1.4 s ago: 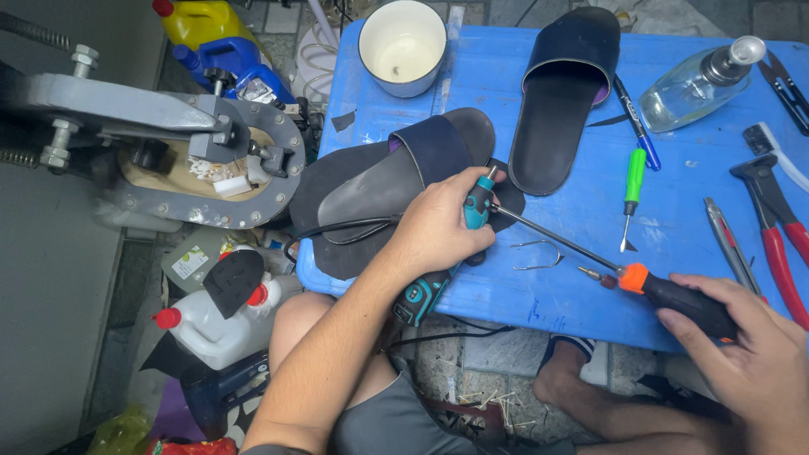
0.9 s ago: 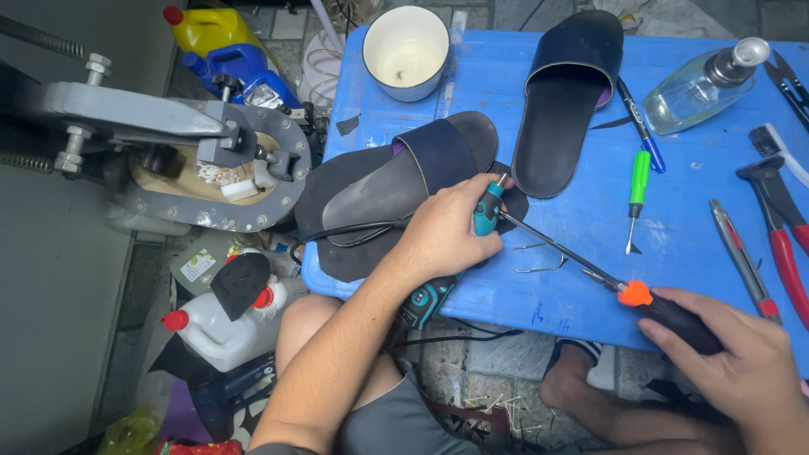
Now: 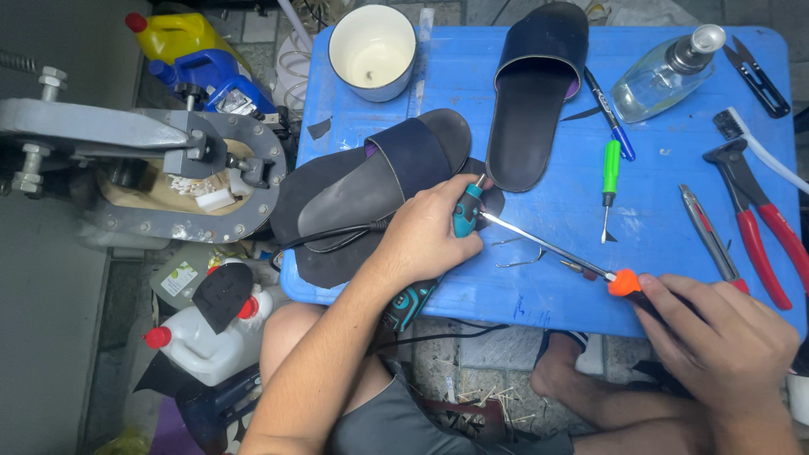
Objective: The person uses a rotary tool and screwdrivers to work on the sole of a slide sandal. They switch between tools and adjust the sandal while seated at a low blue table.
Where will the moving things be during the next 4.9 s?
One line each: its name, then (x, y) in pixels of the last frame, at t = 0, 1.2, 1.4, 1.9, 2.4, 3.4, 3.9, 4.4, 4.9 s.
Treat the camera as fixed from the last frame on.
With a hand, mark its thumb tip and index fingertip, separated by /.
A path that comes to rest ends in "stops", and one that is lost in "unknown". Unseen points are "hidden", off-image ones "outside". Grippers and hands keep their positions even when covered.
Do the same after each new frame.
long screwdriver with orange and black handle: (617, 279) (601, 288) (603, 284) (603, 289) (603, 296) (630, 286) (631, 285) (626, 289) (614, 305)
right hand: (641, 305)/(650, 283) (630, 305)/(621, 296) (620, 312)/(629, 288) (618, 317)/(633, 288) (629, 317)/(623, 302) (643, 314)/(649, 275) (664, 318)/(654, 292) (641, 312)/(655, 280) (641, 326)/(626, 310)

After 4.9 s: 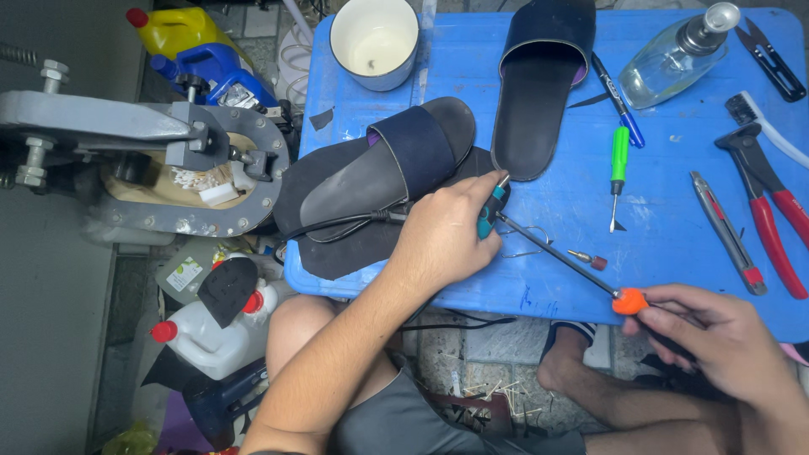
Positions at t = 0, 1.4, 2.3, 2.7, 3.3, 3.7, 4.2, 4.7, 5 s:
teal and black rotary tool: (456, 250) (451, 248) (445, 250) (443, 251) (446, 251) (437, 247) (449, 241) (498, 240) (507, 247)
long screwdriver with orange and black handle: (622, 297) (614, 295) (615, 287) (610, 291) (611, 290) (621, 280) (655, 219) (644, 220) (644, 220)
left hand: (491, 236)/(502, 172) (486, 235)/(496, 168) (480, 245)/(472, 191) (481, 252)/(475, 196) (482, 250)/(475, 192) (474, 242)/(481, 184) (475, 194)/(452, 151) (510, 206)/(470, 146) (513, 229)/(481, 152)
right hand: (649, 317)/(634, 302) (642, 334)/(642, 294) (638, 308)/(648, 286) (628, 313)/(638, 293) (642, 314)/(633, 294) (655, 311)/(658, 282) (666, 250)/(682, 235) (537, 313)/(520, 249) (533, 306)/(521, 260)

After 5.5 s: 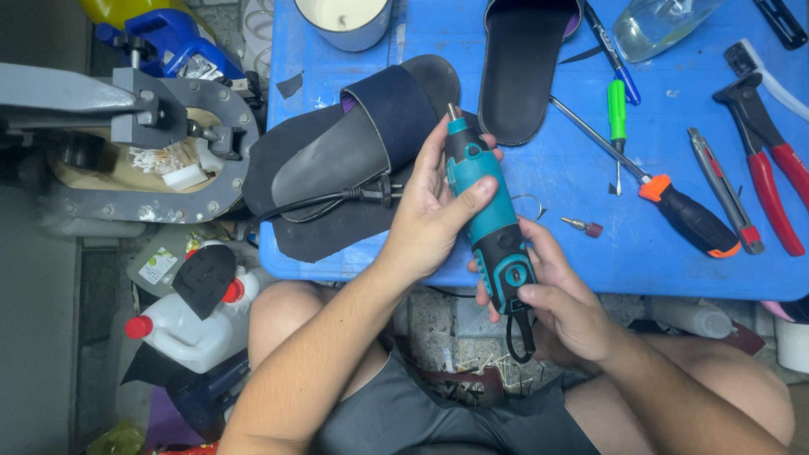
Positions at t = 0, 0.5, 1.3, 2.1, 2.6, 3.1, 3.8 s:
teal and black rotary tool: (488, 215) (494, 226) hidden (576, 288) (585, 282) (562, 290) (534, 299)
black power cord with plug: (369, 193) (369, 193) (369, 193) (363, 198) (183, 290) (292, 281) (303, 252)
left hand: (490, 185)/(458, 113) (495, 197)/(463, 113) (463, 424)/(487, 386) (362, 201)/(350, 167) (223, 291)/(234, 306) (325, 264)/(315, 268) (315, 245)/(317, 248)
right hand: (520, 285)/(501, 217) (535, 321)/(518, 213) unknown

